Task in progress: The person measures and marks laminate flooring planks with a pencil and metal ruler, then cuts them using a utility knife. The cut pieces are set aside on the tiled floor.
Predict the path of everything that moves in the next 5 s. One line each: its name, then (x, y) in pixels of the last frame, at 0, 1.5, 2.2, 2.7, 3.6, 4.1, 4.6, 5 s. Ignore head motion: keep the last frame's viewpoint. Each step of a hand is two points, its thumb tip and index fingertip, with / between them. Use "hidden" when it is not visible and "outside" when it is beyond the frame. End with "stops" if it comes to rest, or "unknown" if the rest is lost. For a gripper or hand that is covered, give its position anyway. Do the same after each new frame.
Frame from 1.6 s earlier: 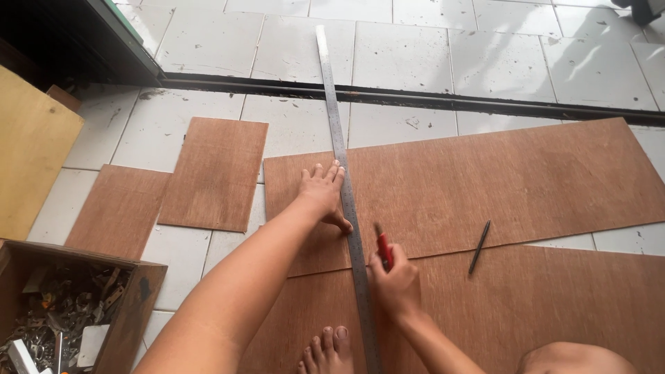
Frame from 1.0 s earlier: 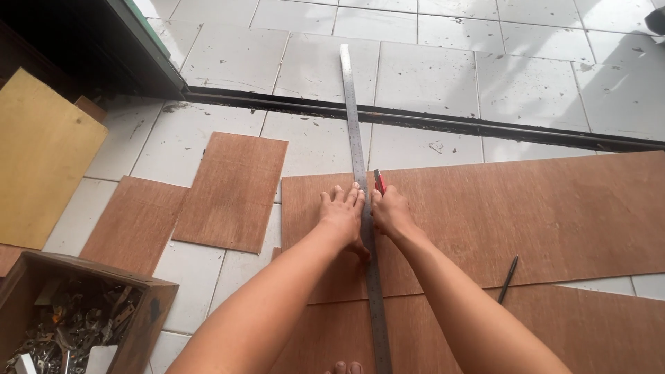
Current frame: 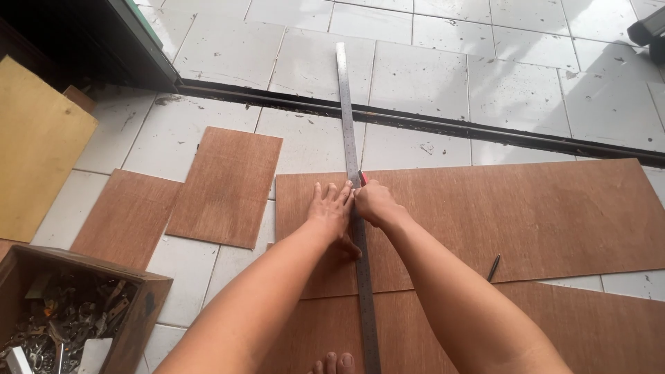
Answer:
long metal ruler: (356, 213) (357, 228) (356, 228) (356, 226) (356, 217) (358, 222) (358, 224) (358, 231)
red utility knife: (364, 181) (373, 263) (375, 307) (379, 318) (367, 179) (364, 184) (370, 238) (375, 278)
left hand: (345, 230)/(357, 193) (363, 264)/(354, 195) (361, 264)/(354, 193) (362, 262)/(355, 193) (352, 255)/(353, 193) (347, 236)/(355, 193) (351, 255)/(354, 194) (363, 263)/(354, 197)
right hand: (352, 200)/(369, 199) (371, 275)/(379, 279) (373, 319)/(379, 328) (376, 331)/(383, 343) (358, 186)/(367, 191) (359, 209)/(368, 210) (366, 252)/(377, 254) (373, 293)/(384, 297)

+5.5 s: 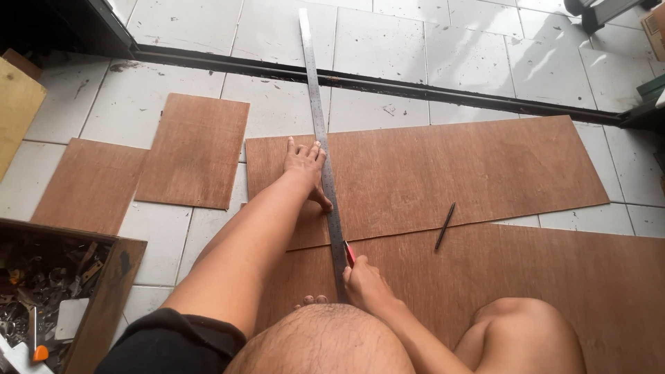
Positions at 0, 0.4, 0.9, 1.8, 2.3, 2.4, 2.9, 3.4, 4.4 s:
long metal ruler: (327, 182) (329, 191) (350, 183) (353, 181) (352, 177) (350, 174) (346, 161) (341, 156) (339, 161)
red utility knife: (350, 257) (370, 237) (353, 171) stops
small rectangular plywood piece: hidden hidden (290, 192) (316, 177) (274, 185) (260, 183) (196, 139) (193, 149) (194, 151)
left hand: (334, 213)/(324, 150) (331, 208)/(321, 163) (295, 231)/(267, 198) (295, 151)/(291, 147) (235, 177)/(237, 168) (219, 166)/(219, 158) (151, 114)/(156, 105) (138, 135)/(153, 125) (322, 215)/(316, 189)
right hand: (350, 266)/(357, 275) (364, 247)/(368, 254) (342, 196)/(361, 173) (342, 205)/(362, 173) (341, 205)/(362, 173) (341, 207)/(362, 174) (341, 202)/(361, 172) (340, 202)/(358, 176) (339, 189)/(354, 187)

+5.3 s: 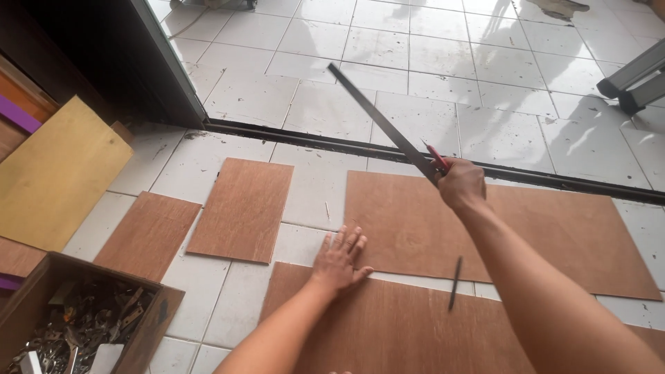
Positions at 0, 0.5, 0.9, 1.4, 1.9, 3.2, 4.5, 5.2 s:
long metal ruler: (428, 169) (482, 223) (465, 247) (475, 244) (489, 244) (464, 252) stops
red utility knife: (437, 159) (511, 220) (526, 240) (530, 244) (399, 329) (407, 344) stops
black pencil: (455, 284) (455, 284) (455, 284) (455, 284) (455, 284) (449, 239) (405, 190) (411, 214)
long brown plywood plank: (494, 233) (461, 222) (456, 221) stops
left hand: (371, 270)/(364, 238) (338, 254)/(327, 227) (333, 250)/(304, 233) (328, 240)/(308, 231) (333, 241)/(315, 229) (333, 234)/(317, 232) stops
right hand: (439, 173)/(433, 166) (494, 223)/(502, 238) (515, 244)/(518, 255) (514, 246)/(514, 241) (399, 317)/(409, 312) (436, 257)/(437, 247) (399, 207)/(413, 191) (400, 213)/(394, 209)

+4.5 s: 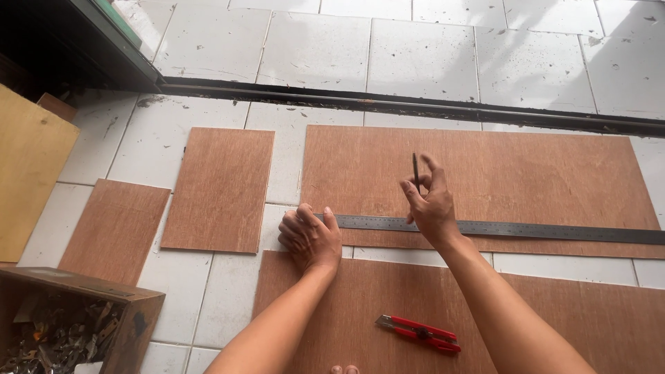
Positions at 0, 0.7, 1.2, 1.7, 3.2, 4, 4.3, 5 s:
long metal ruler: (483, 229) (480, 228) (484, 230) (485, 230) (490, 229) (472, 214) (473, 220) (490, 255)
black pencil: (417, 177) (424, 208) (418, 202) (414, 202) (482, 223) (498, 215) (484, 223) (492, 258)
long brown plywood plank: (475, 190) (475, 190) (475, 190) (475, 190) (475, 190) (473, 193) (460, 210) (460, 238)
left hand: (326, 212)/(310, 213) (327, 210)/(312, 214) (328, 212)/(311, 215) (328, 211)/(312, 215) (326, 212)/(305, 212) (288, 193)/(290, 203) (290, 225)/(274, 205) (304, 246)/(271, 229)
right hand: (407, 181)/(424, 157) (408, 185)/(401, 179) (398, 194)/(399, 211) (394, 196)/(397, 211) (455, 213)/(455, 206) (482, 212)/(482, 220) (458, 234)/(460, 213) (466, 262)/(471, 242)

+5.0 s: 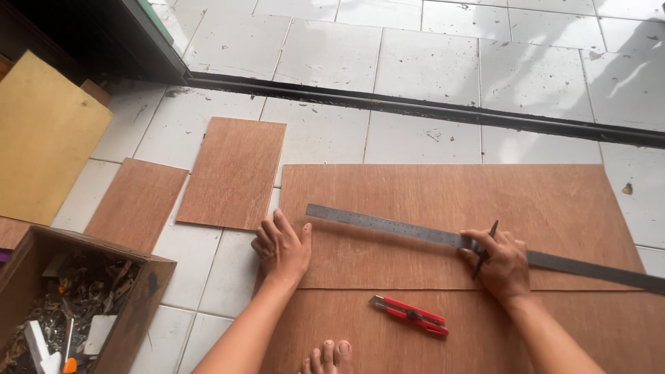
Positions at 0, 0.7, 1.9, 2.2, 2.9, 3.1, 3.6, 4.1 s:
long metal ruler: (483, 246) (459, 199) (461, 192) (457, 192) (458, 192) (457, 192) (457, 193) (469, 195)
black pencil: (485, 249) (461, 201) (419, 167) (404, 172) (398, 171) (398, 173) (399, 172) (448, 168)
left hand: (307, 226)/(278, 210) (311, 190)/(287, 194) (313, 176)/(292, 184) stops
right hand: (460, 253)/(466, 233) (448, 205)/(439, 197) (410, 157)/(406, 142) (378, 163)/(378, 179) (376, 164)/(379, 180) (375, 164)/(379, 179) (376, 164)/(378, 180) (437, 147)/(424, 154)

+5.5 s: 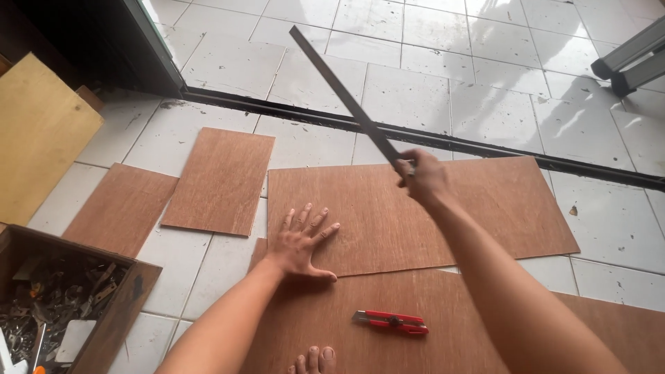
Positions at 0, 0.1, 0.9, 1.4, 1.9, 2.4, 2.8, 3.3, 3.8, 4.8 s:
long metal ruler: (390, 153) (365, 158) (346, 222) (346, 222) (347, 221) stops
red utility knife: (392, 321) (392, 321) (392, 321) (386, 313) (368, 280) (355, 289) (360, 294) stops
black pencil: (409, 169) (381, 173) (389, 226) (401, 235) stops
left hand: (333, 280)/(339, 225) (332, 279)/(337, 224) (334, 250)/(330, 216) (350, 273)/(354, 236) (340, 249)/(345, 233) (347, 222)/(343, 198) (349, 217)/(343, 185) (353, 215)/(344, 185) (351, 223)/(346, 185) (352, 229)/(343, 183)
right hand: (399, 164)/(400, 158) (372, 166)/(374, 161) (385, 233)/(383, 226) (382, 319)/(389, 311) (347, 289)/(362, 270) (351, 303)/(357, 265) (355, 300)/(357, 265) (359, 299)/(355, 274) (356, 304)/(362, 278) (354, 298)/(363, 276)

